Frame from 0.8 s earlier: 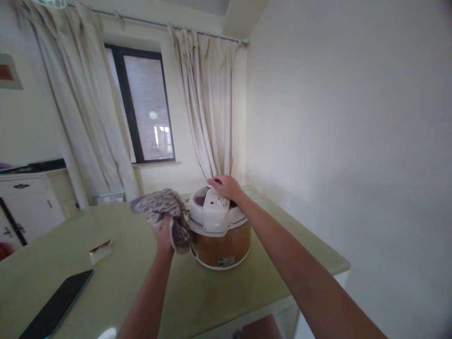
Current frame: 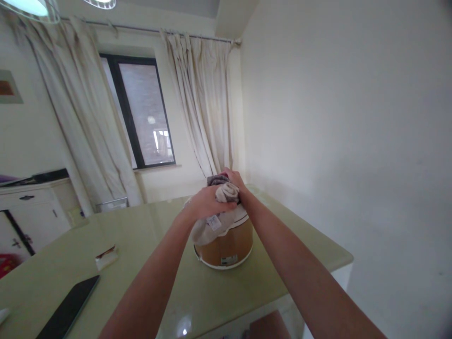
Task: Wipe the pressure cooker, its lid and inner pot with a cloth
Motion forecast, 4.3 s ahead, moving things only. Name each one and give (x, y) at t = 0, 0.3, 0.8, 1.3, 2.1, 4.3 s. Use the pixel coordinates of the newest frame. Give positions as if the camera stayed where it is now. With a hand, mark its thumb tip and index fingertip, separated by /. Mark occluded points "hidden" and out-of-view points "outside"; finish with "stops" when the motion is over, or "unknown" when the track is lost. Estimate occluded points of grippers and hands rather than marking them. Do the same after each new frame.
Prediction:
grey and cream patterned cloth: (220, 207) (226, 208) (223, 207) (201, 198) (228, 208) (201, 249)
left hand: (234, 204)/(229, 198) (241, 211)/(238, 199) (236, 207)/(233, 194) (210, 196)/(208, 191) (244, 231)/(239, 216) (203, 252)/(204, 238)

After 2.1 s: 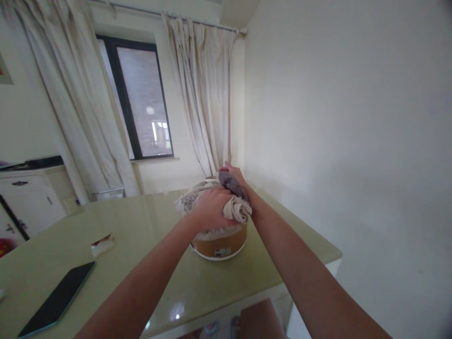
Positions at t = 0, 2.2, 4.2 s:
grey and cream patterned cloth: (225, 202) (197, 240) hidden
left hand: (239, 224)/(235, 210) (198, 243)/(199, 230) unknown
right hand: (222, 160)/(218, 172) (213, 171)/(212, 177) (212, 170)/(212, 177)

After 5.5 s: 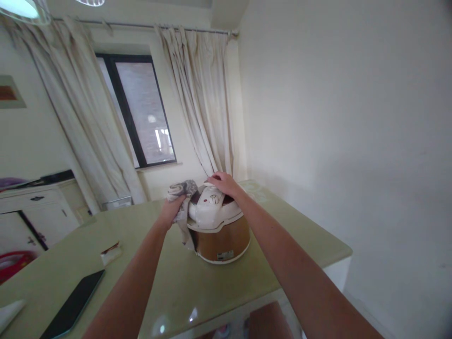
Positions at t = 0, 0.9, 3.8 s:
grey and cream patterned cloth: (183, 202) (188, 219) (174, 217)
left hand: (187, 194)/(185, 192) (194, 220)/(191, 219) (182, 196)/(182, 197)
right hand: (207, 178)/(210, 181) (208, 178)/(210, 181) (199, 186)/(209, 183)

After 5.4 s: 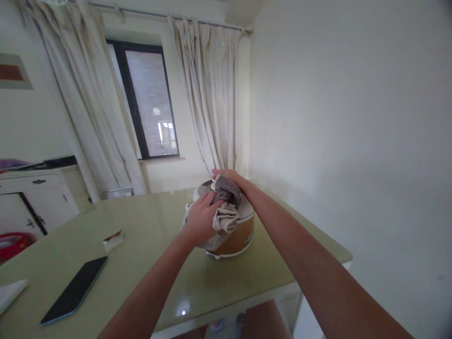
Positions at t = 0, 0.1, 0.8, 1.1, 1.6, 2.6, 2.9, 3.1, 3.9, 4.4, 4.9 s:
grey and cream patterned cloth: (222, 205) (212, 203) (221, 204) (208, 202) (204, 202) (194, 207) (194, 207) (193, 208) (192, 218) (223, 226) (218, 230)
left hand: (224, 220)/(225, 206) (215, 201)/(217, 191) (229, 206)/(226, 194) (219, 191)/(218, 184) (215, 189)/(215, 181) (201, 186)/(201, 179) (200, 186)/(200, 179) (197, 188)/(197, 181) (195, 210)/(194, 205) (224, 240)/(223, 225) (229, 230)/(232, 215)
right hand: (212, 177)/(211, 177) (214, 180)/(211, 176) (217, 168)/(214, 177) (215, 169)/(215, 178) (214, 169)/(214, 178) (212, 170)/(213, 179) (211, 171)/(214, 179) (211, 171)/(214, 179) stops

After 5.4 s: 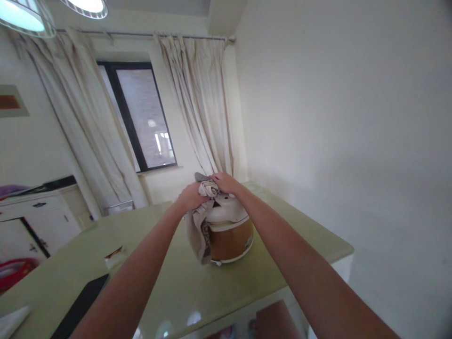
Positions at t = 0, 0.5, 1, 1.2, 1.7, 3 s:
grey and cream patterned cloth: (202, 209) (186, 215) (197, 248) (231, 260) (253, 255) (219, 205)
left hand: (208, 197)/(209, 189) (191, 202)/(191, 199) (205, 249)/(205, 238) (226, 265)/(226, 254) (249, 253)/(253, 252) (220, 214)/(216, 196)
right hand: (208, 175)/(210, 183) (207, 177)/(209, 184) (207, 178)/(210, 184) (207, 179)/(210, 184) (207, 181)/(208, 184) (227, 173)/(219, 180)

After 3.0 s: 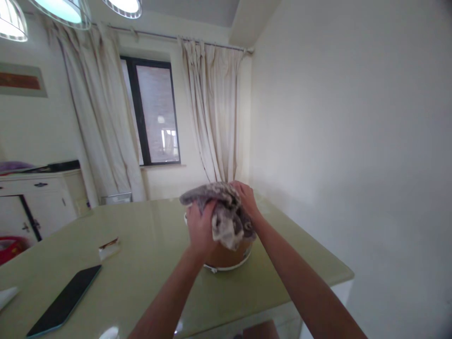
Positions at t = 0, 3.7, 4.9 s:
grey and cream patterned cloth: (223, 211) (218, 215) (214, 219)
left hand: (223, 221)/(220, 201) (196, 238)/(199, 240) (199, 185)/(207, 188)
right hand: (235, 180)/(225, 186) (189, 222)/(187, 205) (192, 216)/(197, 196)

